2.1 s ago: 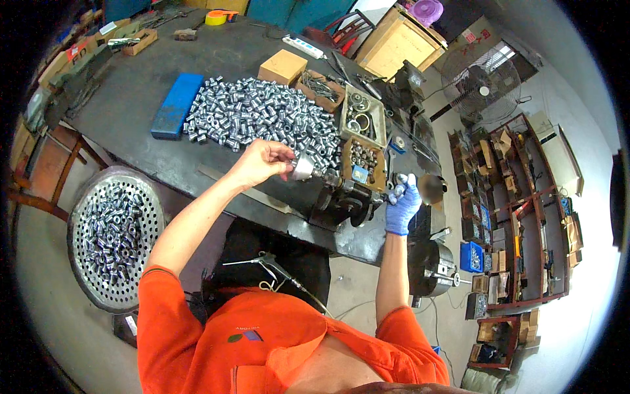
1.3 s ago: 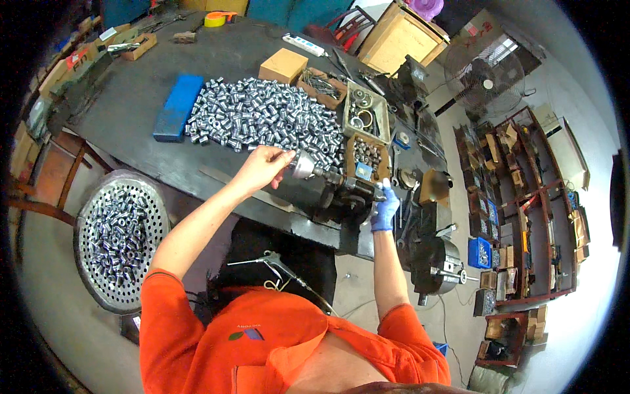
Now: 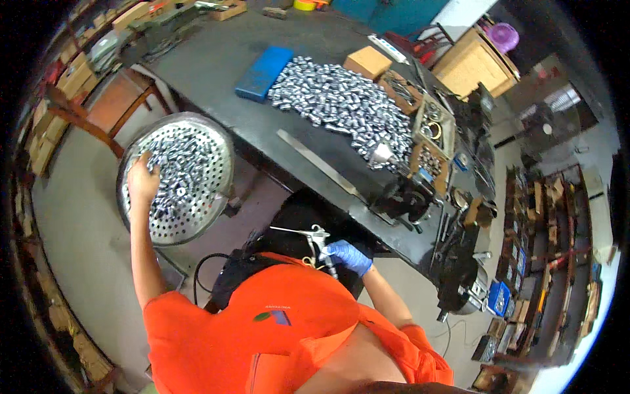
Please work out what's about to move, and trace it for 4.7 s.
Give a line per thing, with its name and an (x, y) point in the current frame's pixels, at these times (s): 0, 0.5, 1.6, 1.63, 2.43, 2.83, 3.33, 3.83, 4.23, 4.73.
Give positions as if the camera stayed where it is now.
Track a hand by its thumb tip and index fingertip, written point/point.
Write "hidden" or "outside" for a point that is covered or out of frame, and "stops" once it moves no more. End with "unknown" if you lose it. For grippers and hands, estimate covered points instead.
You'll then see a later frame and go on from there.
metal air blow gun: (318, 236) (390, 168) (311, 181) (312, 181) (311, 179) (304, 178) (315, 206) (344, 245) (324, 239) (313, 236)
black hand crank of tapping machine: (408, 226) (408, 226) (425, 221) (427, 220) (426, 216) (426, 231) (419, 222) stops
left hand: (156, 165)/(151, 153) (310, 184)/(314, 165) (317, 211)/(316, 200) (317, 210)/(317, 200) (314, 209)/(313, 200) (310, 208)/(309, 197) (310, 235)/(301, 219) (279, 200)/(283, 205) (305, 179)/(303, 183) (356, 160)/(360, 149)
right hand: (326, 250)/(322, 257) (343, 237)/(342, 226) (444, 214)/(435, 206) (444, 209)/(435, 202) (446, 201)/(441, 199) (460, 233)/(451, 226) (302, 243)/(319, 202) (334, 260)/(335, 257) (320, 250)/(320, 252) (345, 256)/(346, 251)

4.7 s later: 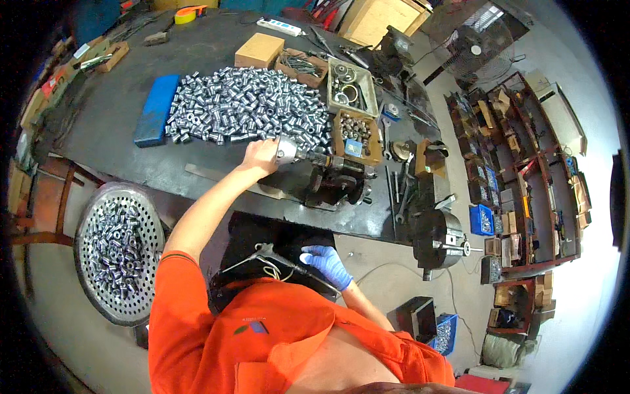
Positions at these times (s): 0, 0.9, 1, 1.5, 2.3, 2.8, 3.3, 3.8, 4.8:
black hand crank of tapping machine: (360, 197) (360, 197) (360, 197) (367, 194) (373, 175) (373, 175) (366, 205) (378, 193) (365, 197)
small chrome metal fitting: hidden (266, 144) (271, 142) (278, 145) (278, 147) (279, 145) (275, 146) (169, 180) hidden
left hand: (276, 159)/(276, 145) (266, 146)/(268, 141) (269, 145)/(274, 137) (276, 147)/(280, 145) (275, 151)/(280, 142) (278, 145)/(278, 152) (273, 141)/(272, 154) (166, 179)/(167, 181) (238, 156)/(236, 149)
right hand: (303, 258)/(304, 251) (380, 214)/(374, 214) (390, 198)/(381, 197) (391, 179)/(381, 182) (400, 143)/(390, 146) (393, 144)/(384, 149) (399, 190)/(386, 189) (425, 175)/(409, 170) (384, 183)/(376, 185)

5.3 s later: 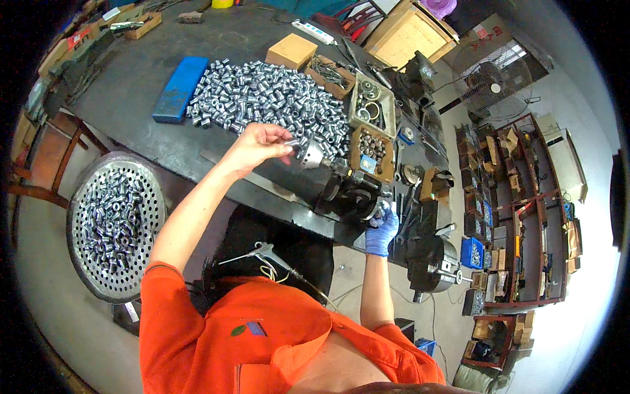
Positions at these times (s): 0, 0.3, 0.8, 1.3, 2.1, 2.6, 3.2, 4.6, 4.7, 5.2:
black hand crank of tapping machine: (373, 214) (372, 216) (379, 222) (382, 220) (389, 194) (369, 218) (382, 193) (373, 211) (375, 208) (373, 214)
small chrome metal fitting: hidden hidden hidden hidden hidden hidden hidden hidden (243, 127) (288, 147)
left hand: (290, 147)/(294, 143) (297, 151)/(300, 147) (299, 150)/(302, 152) (300, 148)/(302, 152) (297, 153)/(302, 147) (298, 155)/(304, 147) (302, 142)/(294, 157) (211, 147)/(207, 137) (244, 136)/(238, 128) (282, 145)/(284, 144)
right hand: (395, 205)/(385, 205) (396, 207)/(386, 205) (416, 212)/(402, 208) (422, 209)/(408, 205) (426, 170)/(416, 168) (396, 209)/(387, 208) (404, 167)/(396, 169) (394, 197)/(385, 198) (395, 192)/(387, 196) (393, 202)/(385, 203)

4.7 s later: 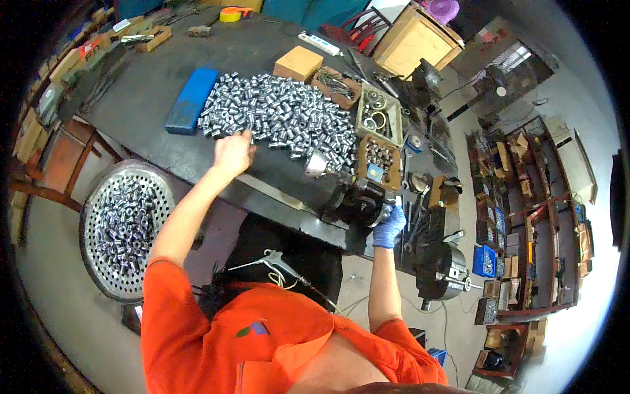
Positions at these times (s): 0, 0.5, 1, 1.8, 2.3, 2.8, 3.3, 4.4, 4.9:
black hand crank of tapping machine: (381, 215) (379, 221) (375, 223) (385, 201) (387, 199) (378, 228) (391, 211) (380, 219) (380, 227)
small chrome metal fitting: (249, 139) (291, 157) (302, 159) (304, 160) (304, 160) (300, 160) (175, 190) hidden hidden
left hand: (250, 148)/(244, 140) (285, 155)/(287, 155) (301, 159)/(304, 156) (301, 165)/(305, 157) (304, 157)/(302, 165) (298, 155)/(299, 162) (171, 188)/(170, 188) (291, 158)/(295, 156) (300, 163)/(306, 156)
right hand: (400, 198)/(392, 203) (398, 208)/(390, 210) (400, 214)/(392, 215) (405, 177)/(397, 182) (408, 171)/(401, 176) (406, 216)/(395, 216) (434, 196)/(424, 191) (397, 207)/(390, 208) (412, 220)/(400, 219)

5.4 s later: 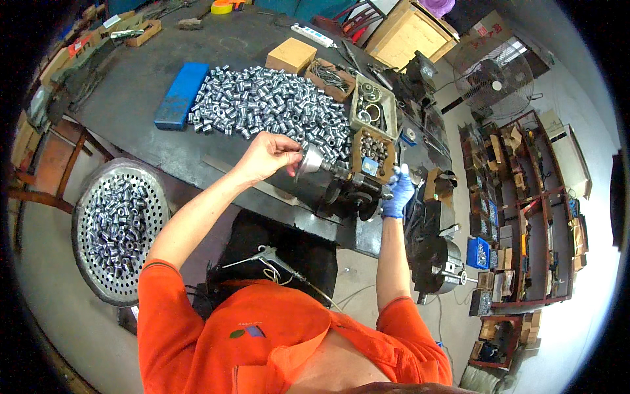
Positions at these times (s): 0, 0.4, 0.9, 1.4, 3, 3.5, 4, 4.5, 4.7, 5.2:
black hand crank of tapping machine: (383, 195) (374, 217) (376, 226) (376, 225) (385, 216) (376, 211) (375, 213) (373, 216) (372, 217) (384, 219)
small chrome metal fitting: (300, 154) (301, 154) (301, 153) (299, 152) (193, 167) (128, 186) hidden hidden hidden hidden
small chrome metal fitting: hidden hidden hidden hidden hidden hidden (221, 124) (297, 153) stops
left hand: (299, 157)/(303, 154) (302, 156)/(302, 160) (304, 150)/(298, 162) (303, 144)/(295, 156) (192, 157)/(194, 172) (129, 186)/(124, 174) (223, 127)/(217, 125) (294, 155)/(299, 151) (298, 155)/(302, 151) (298, 151)/(301, 149)
right hand: (407, 166)/(397, 169) (395, 206)/(387, 209) (406, 215)/(395, 213) (410, 213)/(397, 212) (426, 202)/(416, 199) (395, 198)/(386, 200) (394, 204)/(386, 205) (399, 205)/(387, 204) (399, 206)/(389, 206) (428, 207)/(413, 205)

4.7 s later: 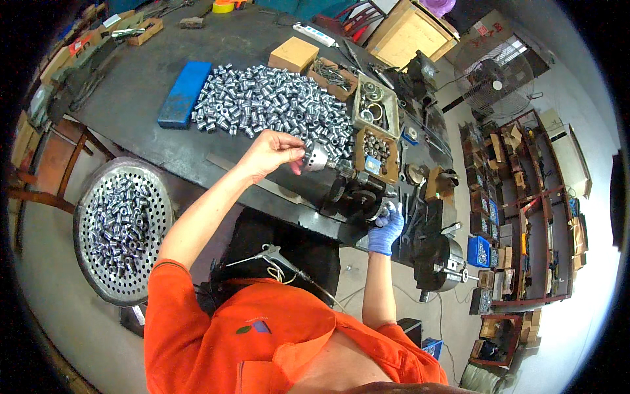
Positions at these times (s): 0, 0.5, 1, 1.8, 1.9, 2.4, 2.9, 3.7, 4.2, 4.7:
black hand crank of tapping machine: (375, 216) (387, 217) (385, 191) (383, 194) (379, 199) (378, 224) (386, 217) (375, 208) (387, 223) (379, 225)
small chrome metal fitting: (303, 152) (303, 150) (300, 148) (303, 150) (303, 150) (306, 152) (302, 150) (301, 149) (281, 158) (245, 190)
left hand: (302, 154)/(307, 150) (303, 150)/(306, 148) (300, 144)/(302, 149) (304, 143)/(300, 147) (305, 142)/(300, 145) (308, 144)/(300, 144) (307, 143)/(301, 148) (304, 140)/(301, 146) (277, 147)/(285, 148) (236, 189)/(247, 184)
right hand: (401, 205)/(391, 205) (430, 206)/(415, 204) (406, 162)/(399, 166) (406, 165)/(399, 168) (396, 176)/(389, 180) (414, 215)/(403, 216) (431, 203)/(417, 203) (394, 190)/(389, 191) (410, 220)/(410, 217) (279, 263)/(279, 259)

